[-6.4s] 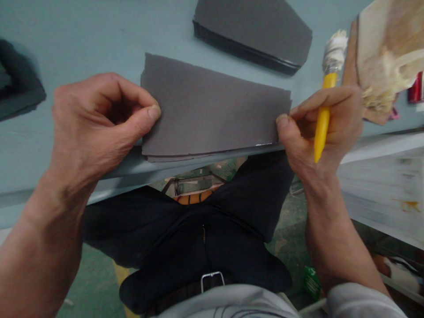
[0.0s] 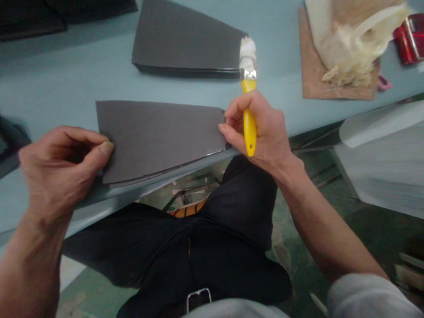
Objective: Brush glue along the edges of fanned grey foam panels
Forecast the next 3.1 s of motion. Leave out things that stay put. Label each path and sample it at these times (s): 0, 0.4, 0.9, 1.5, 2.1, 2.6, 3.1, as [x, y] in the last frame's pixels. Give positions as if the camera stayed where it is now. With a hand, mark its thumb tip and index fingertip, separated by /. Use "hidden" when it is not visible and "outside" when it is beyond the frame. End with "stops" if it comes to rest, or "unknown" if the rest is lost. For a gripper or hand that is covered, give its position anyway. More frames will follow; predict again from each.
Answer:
yellow-handled glue brush: [249, 95] [249, 98] [248, 101] [248, 98] [264, 100] [262, 125] [263, 114]
fanned stack of grey foam panels: [162, 139] [164, 141] [161, 143] [171, 135] [171, 136] [181, 126] [176, 134]
left hand: [111, 146]/[105, 140] [111, 147]/[110, 144] [100, 145]/[102, 145] [180, 149]/[184, 142] [178, 144]/[185, 143] [169, 147]/[199, 128] [177, 146]/[195, 133]
right hand: [219, 131]/[225, 121] [219, 131]/[226, 123] [219, 131]/[225, 121] [218, 128]/[222, 120] [239, 122]/[238, 121] [243, 135]/[238, 139] [237, 144]/[230, 139]

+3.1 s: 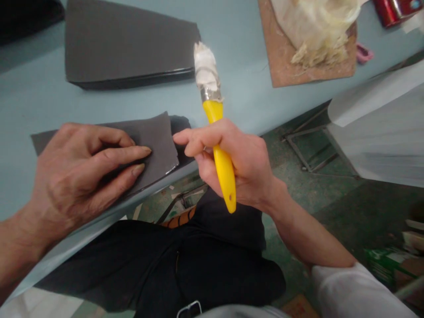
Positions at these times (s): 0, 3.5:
yellow-handled glue brush: [216, 124] [71, 278]
left hand: [136, 170]/[154, 152] [128, 165]/[148, 150]
right hand: [196, 160]/[182, 160] [91, 303]/[125, 299]

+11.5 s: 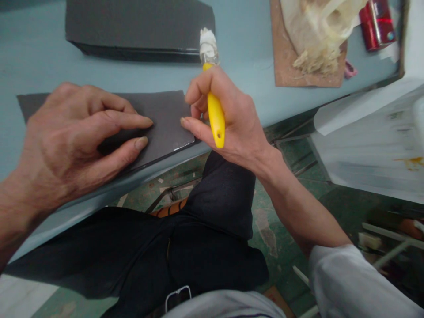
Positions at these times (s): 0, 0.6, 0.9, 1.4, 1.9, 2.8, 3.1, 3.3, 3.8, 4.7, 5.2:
yellow-handled glue brush: [212, 87] [208, 90] [208, 92] [207, 92] [207, 90] [206, 90] [205, 90] [207, 87] [219, 64] [196, 81] [202, 87]
fanned stack of grey foam panels: [119, 137] [117, 136] [116, 137] [117, 139] [117, 139] [117, 140] [118, 140] [120, 140] [121, 138] [136, 143] [139, 138]
right hand: [182, 127]/[190, 107] [179, 125]/[183, 108] [182, 126]/[183, 108] [182, 125]/[186, 108] [188, 123]/[187, 109] [187, 124]/[189, 112] [188, 125]/[186, 113] [189, 125]/[184, 115] [194, 121]/[182, 104] [179, 138]/[183, 124] [182, 136]/[185, 125]

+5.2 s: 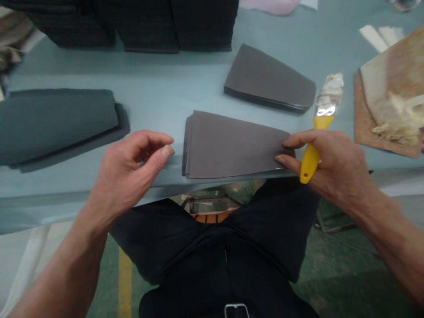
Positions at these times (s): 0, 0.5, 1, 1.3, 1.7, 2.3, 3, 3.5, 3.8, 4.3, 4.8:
left hand: [175, 148]/[175, 143] [181, 175]/[184, 170] [186, 181]/[191, 170] [188, 178]/[191, 170] [191, 177]/[191, 170] [189, 175]/[190, 170] [190, 173]/[192, 169] [190, 171]/[191, 169] [189, 170]/[191, 169] [186, 170]/[191, 168] [186, 169]/[188, 163]

